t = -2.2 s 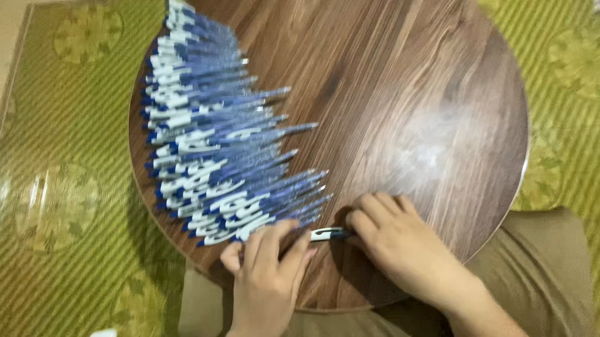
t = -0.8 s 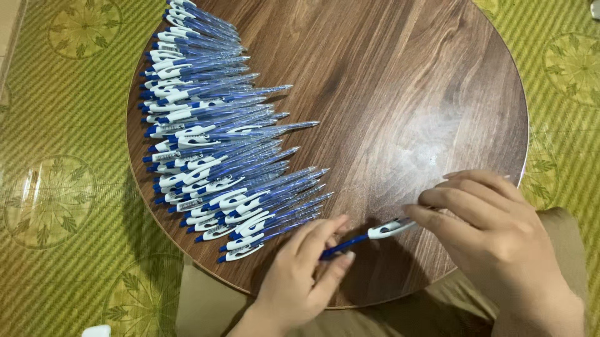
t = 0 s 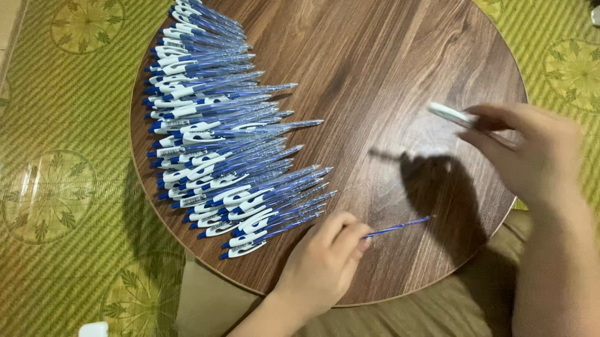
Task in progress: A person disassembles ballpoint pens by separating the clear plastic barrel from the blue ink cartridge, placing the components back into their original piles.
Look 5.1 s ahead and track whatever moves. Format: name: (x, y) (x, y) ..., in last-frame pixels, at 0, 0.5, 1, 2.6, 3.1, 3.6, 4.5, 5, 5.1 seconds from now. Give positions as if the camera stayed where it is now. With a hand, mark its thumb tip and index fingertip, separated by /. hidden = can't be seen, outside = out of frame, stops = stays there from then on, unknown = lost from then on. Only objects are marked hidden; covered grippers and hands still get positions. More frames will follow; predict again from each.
clear pen barrel with white clip: (473, 124) (414, 86) stops
clear pen barrel with white clip: hidden hidden hidden (426, 182) (430, 184) (410, 244) (440, 243) (452, 237) (464, 232)
blue ink cartridge: hidden hidden hidden (421, 178) (424, 180) (403, 244) (385, 250) stops
left hand: (365, 242)/(366, 235) (378, 238)/(377, 223) (361, 258)/(351, 240) unknown
right hand: (461, 130)/(468, 109) (372, 113)/(368, 99) (309, 191)/(311, 185) (428, 190)/(429, 177) (430, 192)/(430, 181) (411, 256)/(402, 235) (448, 241)/(432, 233) (451, 235)/(438, 227) (467, 231)/(453, 222)

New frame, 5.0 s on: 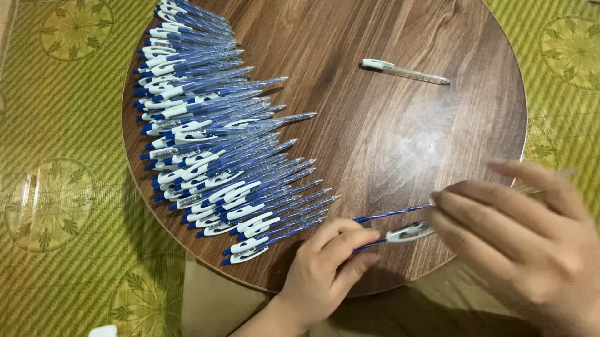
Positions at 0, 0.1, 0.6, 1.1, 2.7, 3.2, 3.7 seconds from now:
clear pen barrel with white clip: (441, 223) (453, 217) (481, 130) (408, 81) stops
blue ink cartridge: (375, 242) (376, 242) (386, 234) (387, 216) (396, 212) stops
left hand: (375, 256)/(378, 233) (368, 249)/(372, 238) (373, 238)/(370, 235) (367, 218)/(377, 221) unknown
right hand: (440, 220)/(427, 214) (457, 215)/(443, 208) (457, 137)/(464, 111) (397, 86)/(403, 70) (307, 235)/(307, 227) (307, 236)/(307, 228) (321, 234)/(321, 226)

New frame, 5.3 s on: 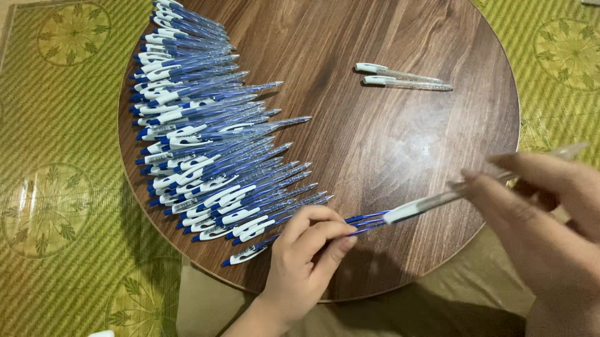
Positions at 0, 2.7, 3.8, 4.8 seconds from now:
clear pen barrel with white clip: (459, 192) (414, 98) stops
blue ink cartridge: (361, 231) (372, 219) stops
clear pen barrel with white clip: (270, 242) (279, 243) (399, 225) (483, 193)
blue ink cartridge: (265, 245) (274, 246) (364, 234) (358, 226)
left hand: (350, 238)/(352, 231) (205, 299)/(194, 264) (317, 235)/(315, 265) (339, 237)/(339, 228)
right hand: (460, 179)/(466, 179) (291, 242)/(301, 239) (404, 233)/(407, 224) (489, 197)/(482, 192)

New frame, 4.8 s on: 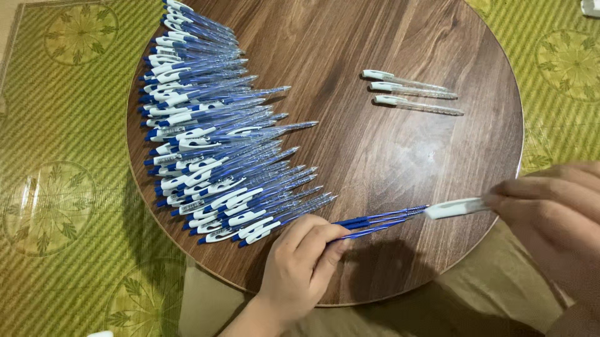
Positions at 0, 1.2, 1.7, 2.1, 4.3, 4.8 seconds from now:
clear pen barrel with white clip: (487, 202) (454, 194) (473, 194) (502, 160) (422, 115) (422, 115)
clear pen barrel with white clip: (292, 217) (292, 217) (292, 217) (292, 217) (321, 232) (385, 260)
blue ink cartridge: (288, 220) (288, 220) (288, 220) (288, 220) (315, 233) (376, 261)
left hand: (344, 243)/(344, 233) (341, 238)/(341, 229) (338, 240)/(341, 231) (340, 242)/(341, 236) (225, 309)/(219, 267) (340, 267)/(334, 268)
right hand: (493, 207)/(486, 202) (456, 189)/(459, 197) (490, 204)/(473, 196) (512, 165)/(509, 147) (346, 244)/(328, 227) (395, 265)/(378, 248)

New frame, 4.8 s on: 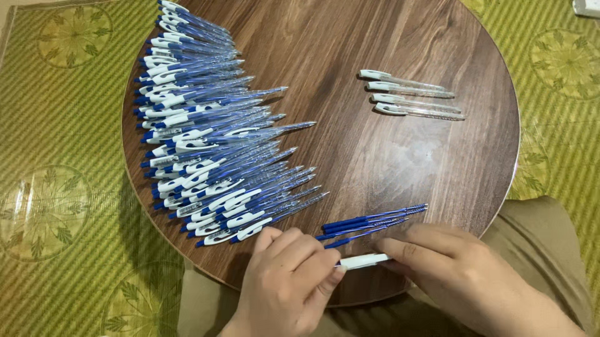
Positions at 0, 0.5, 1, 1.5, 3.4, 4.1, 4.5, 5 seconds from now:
clear pen barrel with white clip: (386, 257) (423, 236) (439, 235) (509, 164) (417, 92) stops
blue ink cartridge: (377, 258) (368, 246) (371, 250) (373, 247) (361, 244) stops
clear pen barrel with white clip: (284, 214) (284, 214) (284, 214) (284, 214) (284, 214) (295, 225) (387, 249) (391, 249)
blue ink cartridge: (279, 217) (279, 217) (279, 217) (279, 217) (279, 217) (291, 227) (379, 252) (382, 250)
left hand: (341, 265)/(335, 266) (319, 254)/(333, 273) (367, 264)/(371, 238) (358, 252)/(355, 244) unknown
right hand: (396, 263)/(378, 245) (438, 234)/(421, 220) (438, 240)/(423, 226) (490, 168)/(488, 152) (335, 215)/(341, 208) (303, 220)/(312, 223) (392, 261)/(378, 237) (396, 250)/(389, 239)

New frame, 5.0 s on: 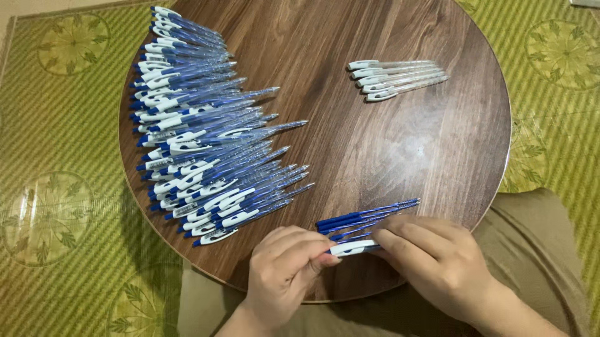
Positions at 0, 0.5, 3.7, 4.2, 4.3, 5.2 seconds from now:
clear pen barrel with white clip: (377, 244) (405, 224) (399, 92) stops
blue ink cartridge: (370, 245) (349, 238) hidden (345, 247) (345, 247) hidden
clear pen barrel with white clip: hidden hidden (273, 205) (347, 272) (360, 269) (394, 233)
blue ink cartridge: hidden hidden (268, 208) (339, 274) (353, 271) (345, 252)
left hand: (335, 256)/(334, 251) (337, 259)/(330, 215) outside/(59, 315) (294, 296)/(304, 266) (311, 287)/(311, 270) (351, 271)/(341, 232)
right hand: (386, 245)/(380, 234) (411, 218)/(406, 214) (276, 203)/(280, 207) (366, 281)/(337, 256) (375, 277)/(346, 251) (403, 237)/(389, 229)

